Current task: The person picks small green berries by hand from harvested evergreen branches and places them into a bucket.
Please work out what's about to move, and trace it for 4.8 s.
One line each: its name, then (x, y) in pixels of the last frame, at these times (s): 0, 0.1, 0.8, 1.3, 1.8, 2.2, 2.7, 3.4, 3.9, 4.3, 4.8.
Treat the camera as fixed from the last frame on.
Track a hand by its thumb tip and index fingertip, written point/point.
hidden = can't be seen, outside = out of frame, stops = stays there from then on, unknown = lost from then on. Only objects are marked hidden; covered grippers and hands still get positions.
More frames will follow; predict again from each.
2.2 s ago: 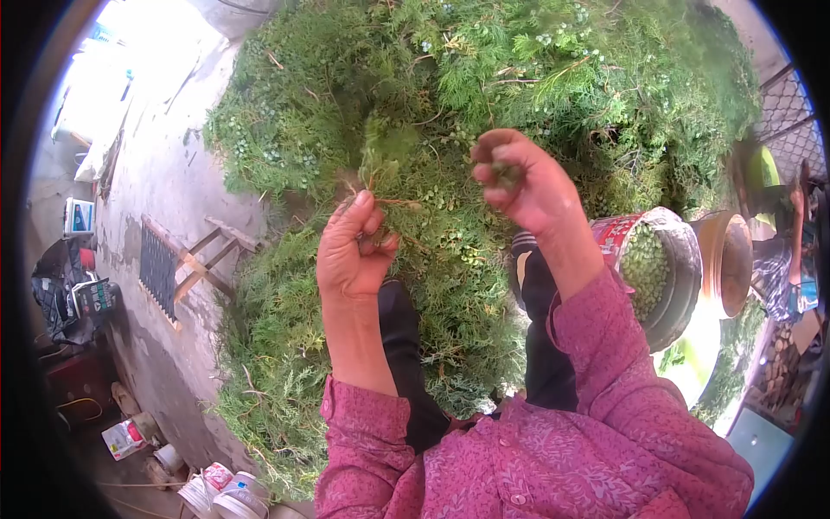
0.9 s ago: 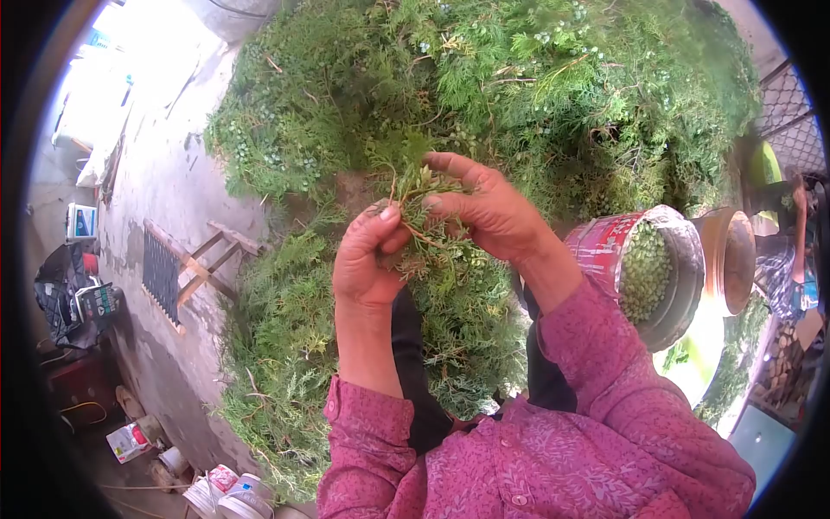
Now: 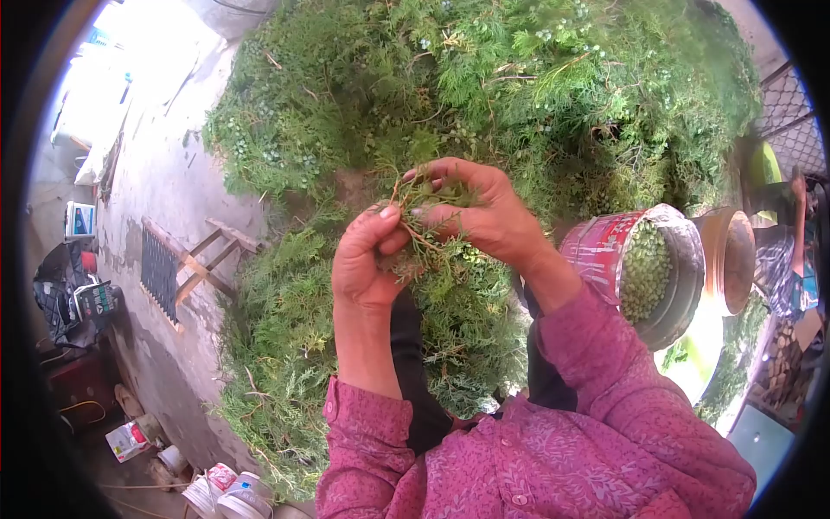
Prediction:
small evergreen sprig: (420, 217) (418, 214) (423, 219) (423, 218) (281, 256) hidden hidden hidden hidden hidden hidden
handful of green berries: hidden hidden (451, 209) (468, 186) (484, 167) hidden hidden hidden hidden hidden hidden
left hand: (383, 207)/(396, 206) (392, 210)/(393, 215) (380, 221)/(397, 205) (394, 221)/(397, 219) (267, 259)/(235, 261) (297, 231)/(268, 227) (306, 236)/(285, 227) (482, 292)/(479, 257) (487, 294)/(478, 265) (468, 307)/(465, 278) (411, 275)/(395, 247)
right hand: (428, 221)/(410, 178) (432, 205)/(423, 171) (442, 190)/(434, 180) (421, 214)/(420, 201) (464, 173)/(462, 167) (521, 166)/(522, 156) (634, 233)/(644, 239) (463, 261)/(465, 249) (486, 259)/(489, 254) (461, 265)/(467, 255) (493, 248)/(490, 243)

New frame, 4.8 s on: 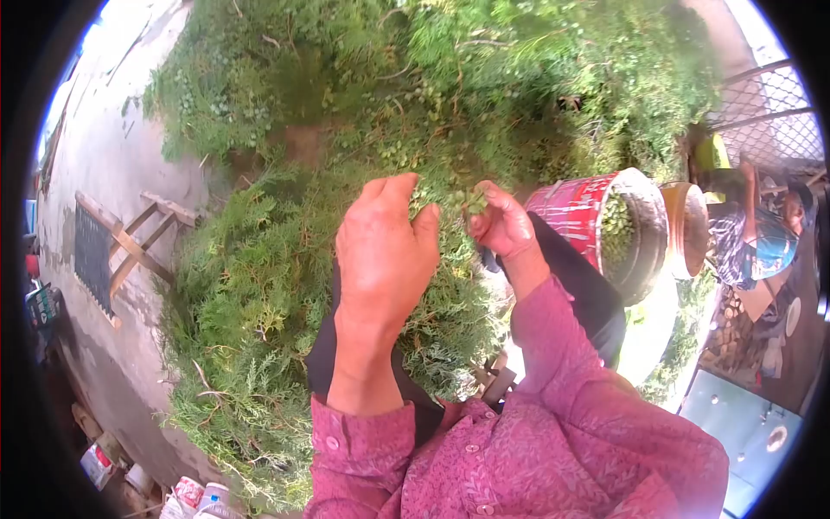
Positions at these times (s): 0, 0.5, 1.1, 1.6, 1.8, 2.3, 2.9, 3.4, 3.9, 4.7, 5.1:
small twig with green berry cluster: (473, 202) (548, 237) (505, 203) (504, 222) (497, 221) (486, 213) (473, 201) (473, 190) (458, 190) hidden hidden
handful of green berries: hidden hidden hidden hidden hidden hidden hidden hidden (578, 178) (609, 186) (622, 189)
left hand: (424, 209)/(403, 176) (532, 253)/(517, 234) (496, 214)/(497, 212) (490, 230)/(491, 223) (481, 226)/(479, 225) (475, 224)/(473, 227) (465, 209)/(465, 210) (460, 197)/(460, 202) (468, 205)/(461, 211) (468, 229)/(458, 228) (472, 292)/(475, 265)
right hand: (489, 192)/(485, 189) (586, 222)/(562, 211) (528, 151)/(489, 169) (514, 190)/(499, 200) (516, 205)/(504, 200) (513, 201)/(508, 189) (497, 193)/(491, 179) (511, 177)/(505, 176) (570, 157)/(557, 169) (476, 228)/(475, 220) (621, 152)/(618, 146)

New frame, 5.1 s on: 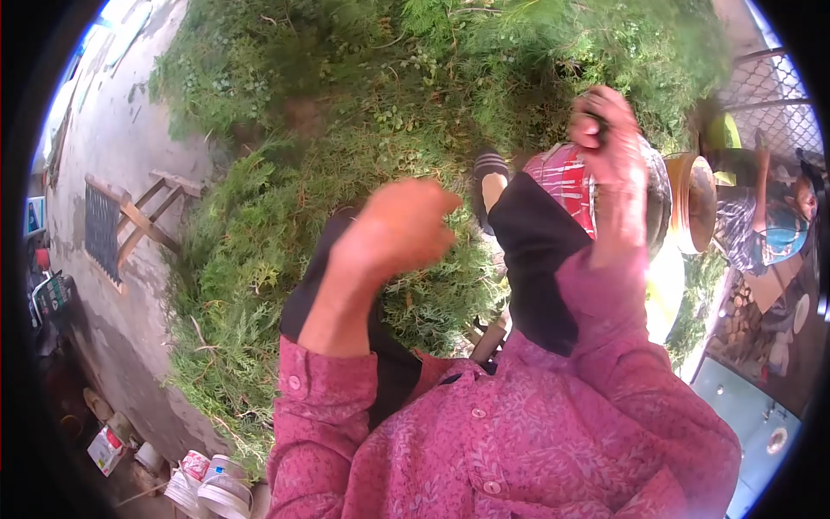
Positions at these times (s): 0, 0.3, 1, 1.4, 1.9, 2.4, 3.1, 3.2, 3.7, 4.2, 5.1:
left hand: (442, 233)/(447, 207) (438, 224)/(429, 201) (455, 286)/(457, 269) (435, 229)/(439, 202) (437, 235)/(441, 205) (418, 240)/(431, 211) (397, 223)/(401, 193) (396, 220)/(399, 189) (394, 222)/(398, 191) (387, 218)/(390, 187) (379, 216)/(386, 183)
right hand: (594, 92)/(593, 87) (631, 174)/(636, 167) (453, 208)/(454, 209) (452, 226)/(459, 220) (466, 224)/(473, 228) (424, 189)/(424, 188) (405, 195)/(403, 191) (408, 200)/(403, 197) (423, 216)/(427, 212) (406, 191)/(411, 194) (389, 180)/(395, 178)

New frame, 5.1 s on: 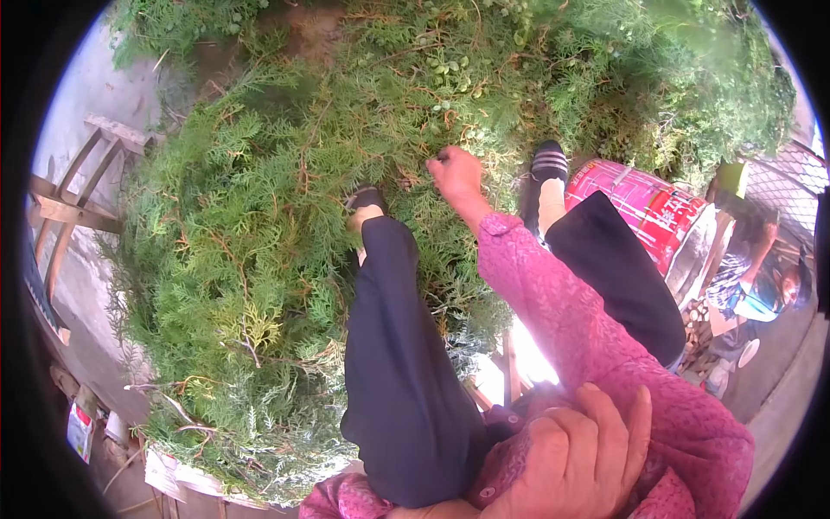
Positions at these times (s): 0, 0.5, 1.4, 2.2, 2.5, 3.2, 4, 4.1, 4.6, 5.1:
left hand: (602, 426)/(632, 386) (617, 414)/(645, 379) (621, 401)/(648, 365) (625, 499)/(644, 488) (617, 510)/(628, 510) outside outside outside unknown
right hand: (434, 160)/(440, 157) (505, 180)/(504, 179) (519, 166)/(527, 161) (628, 493)/(617, 487) (641, 507)/(630, 499) (644, 502)/(639, 491) (698, 325)/(697, 313) (707, 315)/(705, 305) (601, 171)/(592, 156) (427, 126)/(426, 93)

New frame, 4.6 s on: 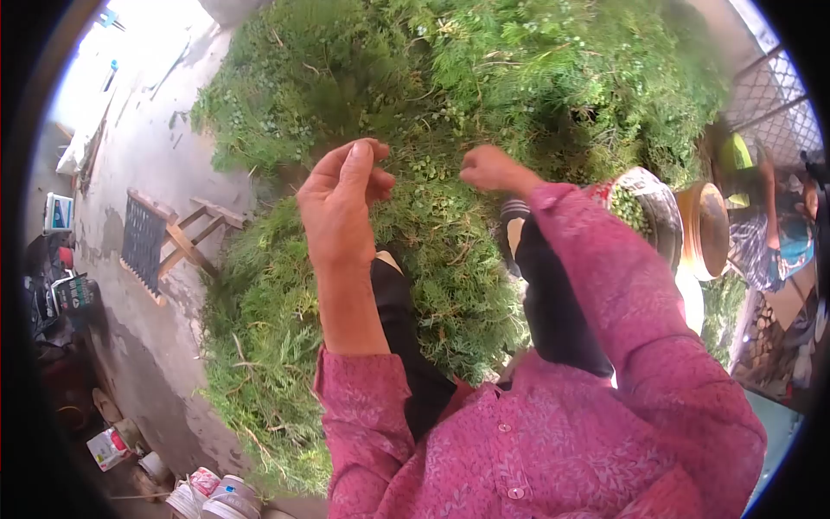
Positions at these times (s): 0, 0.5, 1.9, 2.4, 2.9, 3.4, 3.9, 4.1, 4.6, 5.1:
evergreen branch with reddish stem and berries: hidden hidden (411, 115) (456, 118) (437, 109) (442, 104) (396, 128) (392, 124) (410, 87) (405, 96)
left hand: (361, 145)/(374, 145) (300, 119)/(322, 115) (391, 172)/(350, 132) (443, 134)/(438, 121) (410, 102)/(400, 101) (418, 101)/(405, 102) (334, 113)/(335, 116) (328, 114)/(330, 116) (379, 90)/(385, 91) (396, 98)/(398, 98)
right hand: (466, 176)/(469, 173) (407, 199)/(405, 182) (467, 106)/(459, 140) (534, 78)/(504, 105) (537, 75)/(531, 67) (475, 115)/(485, 94) (529, 78)/(522, 82) (493, 104)/(486, 106) (464, 103)/(463, 116) (466, 108)/(463, 117)

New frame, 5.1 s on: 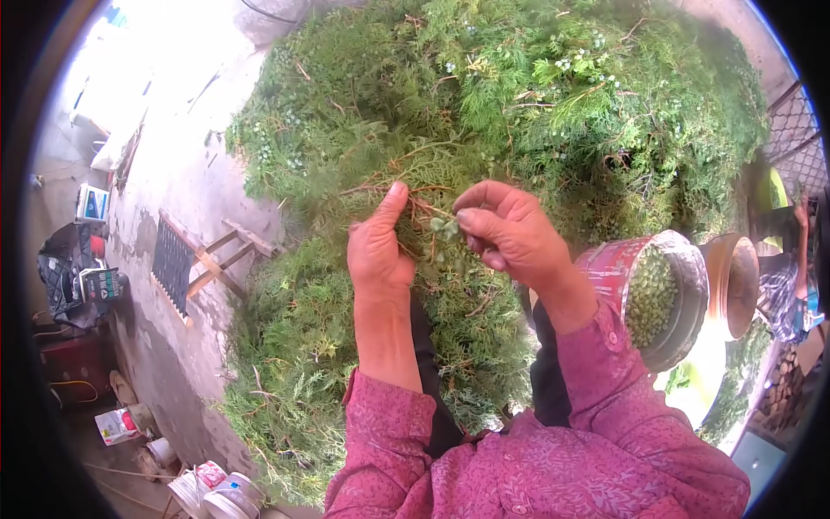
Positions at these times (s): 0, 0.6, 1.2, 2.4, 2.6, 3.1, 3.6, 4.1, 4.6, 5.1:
evergreen branch with reddish stem and berries: (402, 188) (396, 195) (405, 195) (395, 214) (405, 214) (400, 205) (404, 210) (375, 204) (400, 188) (371, 204)
handful of green berries: hidden (487, 214) (485, 220) (473, 214) (482, 217) (506, 225) (485, 232) (500, 224) (489, 219) (480, 215)
left hand: (396, 185)/(400, 182) (385, 189)/(384, 185) (389, 188)/(387, 183) (349, 192)/(361, 198) (362, 191)/(371, 194) (362, 186)/(367, 202) (363, 189)/(370, 202) (348, 190)/(349, 191) (408, 184)/(383, 169) (336, 190)/(340, 187)
right hand: (463, 209)/(461, 217) (451, 212)/(463, 200) (448, 224)/(454, 224) (443, 213)/(442, 217) (458, 204)/(454, 211) (497, 188)/(485, 183) (467, 191)/(454, 191) (493, 183)/(485, 198) (441, 223)/(458, 217) (461, 220)/(450, 209)

